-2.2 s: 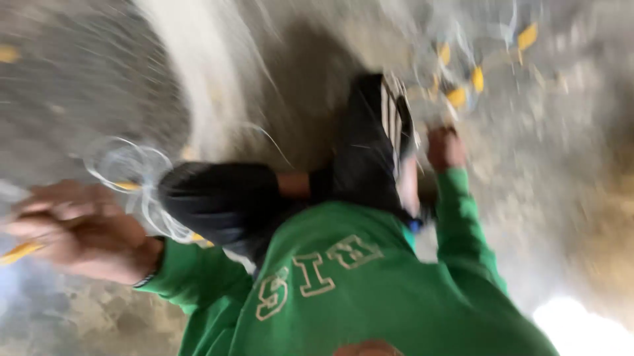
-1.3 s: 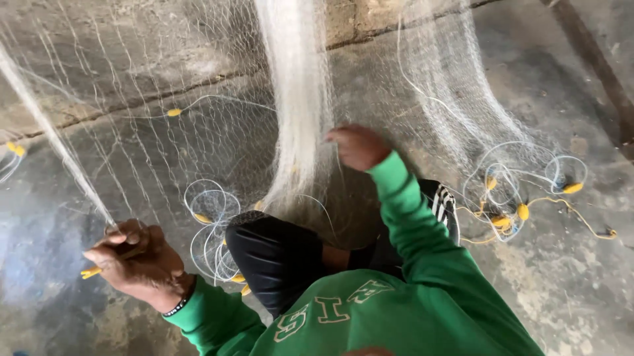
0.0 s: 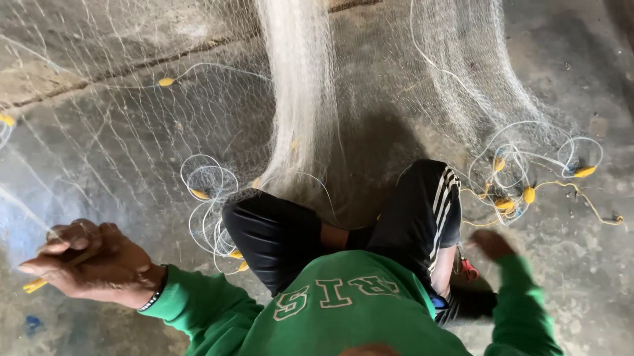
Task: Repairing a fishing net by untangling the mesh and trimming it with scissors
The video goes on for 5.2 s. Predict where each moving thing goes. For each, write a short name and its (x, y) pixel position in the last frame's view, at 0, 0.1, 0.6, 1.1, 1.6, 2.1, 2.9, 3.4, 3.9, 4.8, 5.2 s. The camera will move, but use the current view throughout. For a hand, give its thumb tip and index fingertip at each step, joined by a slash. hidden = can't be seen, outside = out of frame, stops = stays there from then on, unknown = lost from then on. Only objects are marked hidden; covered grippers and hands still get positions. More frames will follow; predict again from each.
white fishing net with yellow floats: (299, 99) (300, 102) (306, 104) (327, 97) (322, 98) (349, 82) (393, 82) (338, 53) (218, 96) (218, 91) (233, 77)
yellow netting needle: (52, 276) (63, 269) (357, 176) (369, 208) (270, 88) (308, 36) (249, 54) (331, 81) (157, 172) (112, 133) (123, 108)
left hand: (30, 270)/(71, 248) (50, 259)/(89, 242) (350, 152)/(371, 156) (382, 192)/(379, 180) (274, 76)/(272, 61) (318, 34)/(324, 30) (231, 32)/(243, 20) (371, 94)/(350, 52) (188, 142)/(190, 156) (131, 102)/(118, 107) (139, 82)/(133, 81)
right hand: (477, 238)/(473, 245) (524, 224)/(525, 227) (379, 140)/(363, 112) (418, 111)/(411, 121) (435, 135)/(423, 138) (423, 132)/(425, 109) (417, 91)/(414, 92) (329, 125)/(337, 112) (319, 7)/outside (332, 49)/(341, 19) (440, 101)/(448, 92)

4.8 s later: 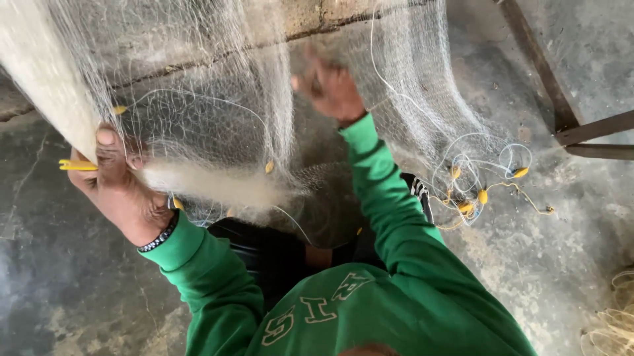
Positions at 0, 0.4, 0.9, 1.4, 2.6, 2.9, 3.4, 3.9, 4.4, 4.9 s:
white fishing net with yellow floats: (198, 114) (211, 99) (225, 96) (225, 91) (220, 98) (218, 98) (230, 88) (219, 85) (225, 96) (232, 107)
yellow netting needle: (79, 165) (88, 137) (104, 132) (121, 131) (120, 136) (138, 130) (194, 118) (149, 125) (150, 135) (142, 137)
left hand: (105, 130)/(81, 137) (108, 107)/(97, 107) (124, 102)/(128, 109) (140, 105)/(129, 116) (117, 105)/(124, 113) (147, 105)/(145, 116) (224, 101)/(215, 102) (169, 100)/(153, 108) (176, 110)/(158, 124) (151, 110)/(160, 122)
right hand: (304, 70)/(311, 43) (403, 114)/(409, 107) (439, 119)/(449, 111) (442, 117)/(450, 116) (450, 114)/(456, 115) (398, 127)/(405, 114) (265, 178)/(257, 145) (302, 91)/(292, 75) (245, 191)/(234, 154) (277, 126)/(268, 103)

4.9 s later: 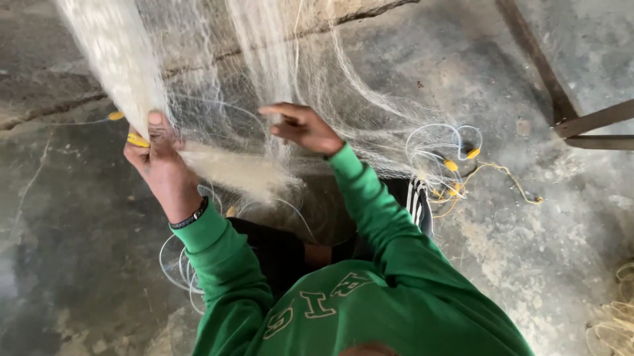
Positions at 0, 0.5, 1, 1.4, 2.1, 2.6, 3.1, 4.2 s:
white fishing net with yellow floats: (228, 109) (233, 114) (236, 123) (237, 124) (335, 101) (357, 115) (372, 115) (390, 102)
yellow netting needle: (139, 140) (128, 143) (128, 149) (128, 151) (338, 155) (214, 125) (253, 29) (263, 22)
left hand: (147, 113)/(156, 125) (140, 122)/(139, 122) (138, 126)/(145, 127) (138, 126)/(152, 132) (349, 141)/(351, 120) (226, 104)/(241, 101) (261, 25)/(245, 13) (273, 21)/(261, 2)
right hand: (273, 126)/(264, 103) (369, 129)/(365, 123) (382, 128)/(380, 122) (383, 129)/(382, 122) (340, 105)/(333, 84) (385, 98)/(382, 98) (387, 176)/(370, 167) (384, 167)/(385, 173)

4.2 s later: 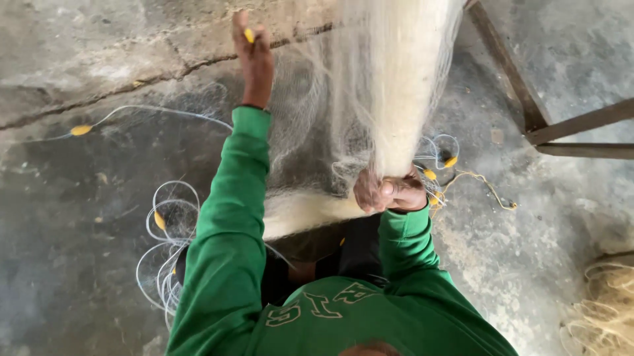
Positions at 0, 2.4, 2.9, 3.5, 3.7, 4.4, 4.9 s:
white fishing net with yellow floats: (381, 119) (366, 229) (381, 221) (367, 194) (369, 171) (358, 95) (330, 113)
yellow netting needle: (249, 35) (411, 221) (415, 200) (420, 173) (441, 153) (546, 100) hidden
red-handled scissors: hidden (500, 309) (512, 309) (526, 308) (584, 277) (554, 239) (526, 205)
left hand: (259, 34)/(246, 15) (418, 191)/(409, 198) (442, 173)/(425, 191) (408, 162)/(443, 163) (437, 139)/(463, 140) (535, 77)/(517, 84) (488, 122)/(476, 134)

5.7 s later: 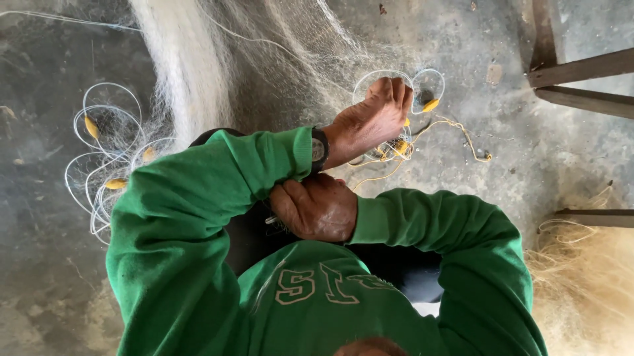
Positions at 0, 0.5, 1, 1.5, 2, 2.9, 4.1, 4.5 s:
white fishing net with yellow floats: (196, 74) (197, 73) (194, 76) (193, 72) (196, 72) (152, 8) outside (175, 8)
yellow netting needle: hidden hidden hidden hidden hidden (322, 94) (270, 54) (254, 32)
red-handled scissors: (273, 220) (265, 222) (254, 227) (258, 229) (257, 227) (452, 51) (313, 20) (310, 20)
left hand: (382, 102)/(371, 108) (382, 110)/(370, 104) (377, 112)/(366, 106) (373, 110)/(363, 108) (369, 110)/(361, 109) (367, 103)/(370, 78) (317, 37)/(332, 46) (291, 10)/(295, 5)
right hand: (281, 204)/(278, 190) (272, 211)/(272, 192) (262, 210)/(268, 198) (265, 211)/(268, 197) (262, 209)/(265, 197) (393, 57)/(380, 45) (386, 66)/(389, 79) (437, 61)/(434, 60)

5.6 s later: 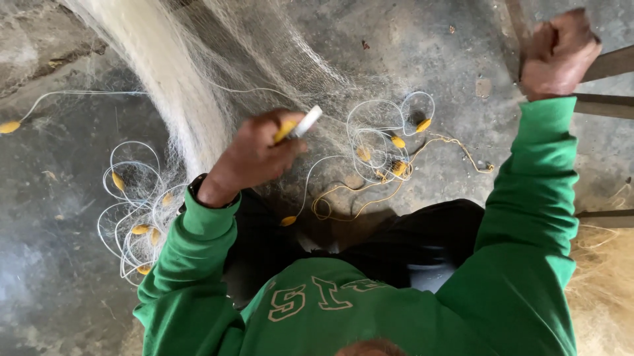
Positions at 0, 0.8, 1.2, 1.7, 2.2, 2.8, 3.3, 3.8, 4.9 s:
white fishing net with yellow floats: (193, 94) (181, 91) (191, 88) (179, 100) (169, 103) (175, 98) (183, 82) (169, 104) (160, 88)
yellow netting needle: (284, 130) (255, 91) (265, 89) (241, 90) (199, 81) (231, 92) (345, 199) (334, 183) (295, 144)
red-handled scissors: (302, 127) (280, 115) (294, 117) (275, 110) (239, 108) (269, 139) hidden hidden (305, 167)
left hand: (303, 138)/(306, 135) (291, 104)/(293, 115) (299, 99)/(306, 89) (274, 90)/(273, 79) (229, 82)/(228, 65) (255, 92)/(267, 88) (340, 191)/(363, 169) (345, 189)/(347, 182) (311, 143)/(313, 160)
right hand: (552, 27)/(554, 40) (515, 159)/(530, 139) (324, 156)/(307, 123) (399, 13)/(389, 45) (306, 87)/(289, 104) (292, 104)/(313, 101) (392, 3)/outside unknown

